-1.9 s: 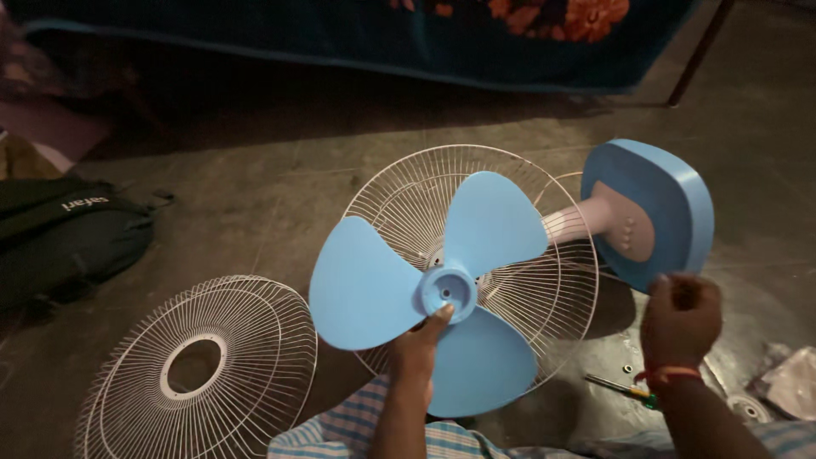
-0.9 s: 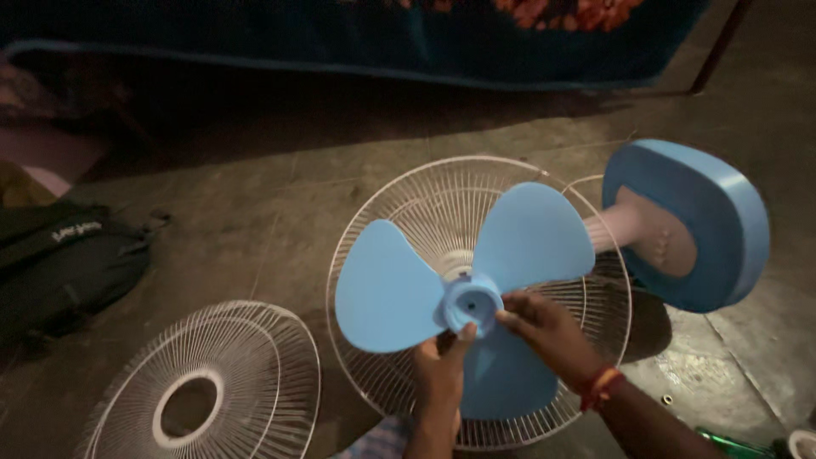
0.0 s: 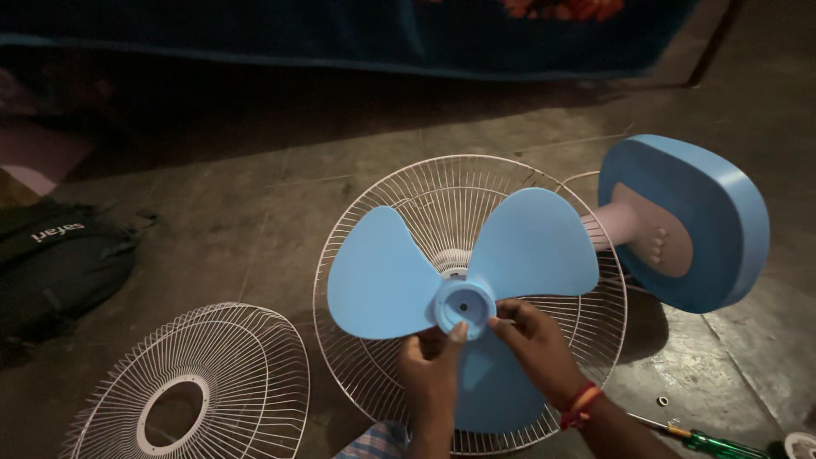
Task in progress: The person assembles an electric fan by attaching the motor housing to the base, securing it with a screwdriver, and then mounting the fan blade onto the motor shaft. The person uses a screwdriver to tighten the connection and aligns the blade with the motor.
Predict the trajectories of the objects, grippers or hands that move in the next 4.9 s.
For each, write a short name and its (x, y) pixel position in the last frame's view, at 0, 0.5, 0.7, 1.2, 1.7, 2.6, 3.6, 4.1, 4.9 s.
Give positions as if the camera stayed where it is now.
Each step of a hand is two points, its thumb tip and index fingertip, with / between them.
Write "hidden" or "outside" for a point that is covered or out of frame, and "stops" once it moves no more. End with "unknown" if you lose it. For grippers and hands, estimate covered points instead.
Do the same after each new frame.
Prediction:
left hand: (462, 327)/(447, 328) (461, 334)/(442, 334) (456, 326)/(434, 316) (457, 321)/(433, 310) (460, 317)/(440, 311) (460, 327)/(441, 315) (458, 327)/(440, 319) (460, 323)/(435, 311) (448, 317)/(430, 328)
right hand: (494, 323)/(489, 314) (493, 328)/(491, 318) (488, 330)/(488, 318) (489, 324)/(485, 314) (486, 322)/(475, 311) (475, 338)/(468, 333) (471, 329)/(465, 332) (473, 325)/(466, 330) (475, 314)/(479, 314)

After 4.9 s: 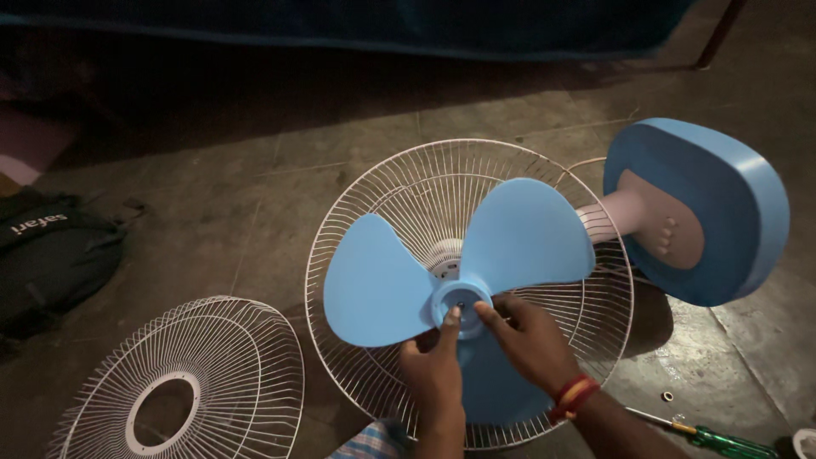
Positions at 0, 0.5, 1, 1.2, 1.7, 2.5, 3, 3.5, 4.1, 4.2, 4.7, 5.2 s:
blue three-blade fan propeller: (462, 307) (464, 306) (467, 312) (467, 307) (460, 304) (474, 302) (485, 333) (482, 329) (481, 325) (482, 330) (475, 333) (483, 329)
table fan body with blue base and rear grille: (549, 244) (549, 244) (549, 244) (549, 244) (549, 244) (546, 237) (578, 264) (572, 260) stops
left hand: (453, 312)/(433, 323) (461, 318)/(400, 319) (451, 332)/(346, 278) (421, 301)/(305, 279) (436, 308)/(318, 275) (328, 316)/(327, 314) (342, 308)/(318, 317) (495, 388)/(420, 319) (458, 395)/(423, 315) (452, 384)/(428, 319) (482, 367)/(462, 329) (484, 366)/(475, 334)
right hand: (482, 310)/(485, 309) (484, 328)/(480, 356) (475, 315)/(486, 246) (475, 312)/(483, 252) (476, 309)/(471, 263) (479, 315)/(496, 311) (480, 354)/(484, 356) (531, 356)/(554, 294) (518, 369)/(538, 329) (518, 370)/(535, 325) (518, 361)/(555, 307) (511, 382)/(522, 337)

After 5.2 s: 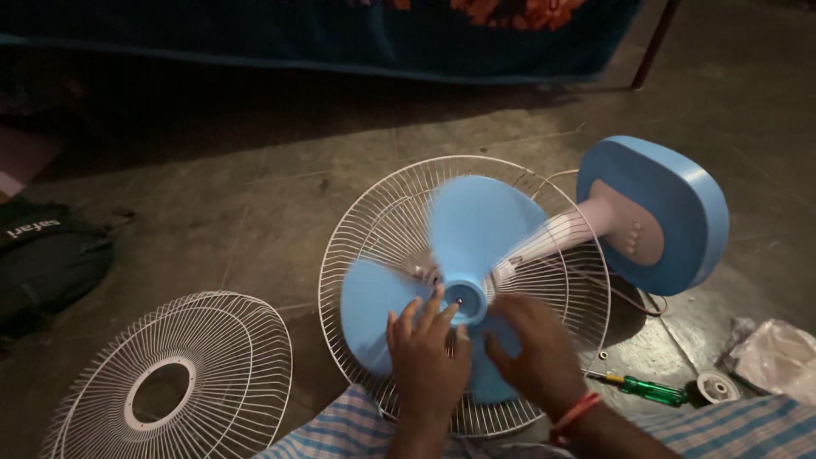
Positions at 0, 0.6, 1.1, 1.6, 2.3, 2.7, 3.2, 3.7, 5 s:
left hand: (462, 330)/(454, 305) (465, 329)/(458, 301) (462, 326)/(457, 303) (462, 332)/(455, 303) (448, 306)/(378, 277) (437, 297)/(341, 260) (429, 307)/(327, 279) (432, 306)/(338, 280) (448, 322)/(427, 288)
right hand: (484, 342)/(492, 306) (484, 332)/(518, 288) (471, 362)/(472, 340) (476, 310)/(494, 266) (467, 314)/(491, 233) (467, 292)/(500, 191) (471, 298)/(505, 192) (470, 300)/(505, 198) (478, 386)/(468, 345)

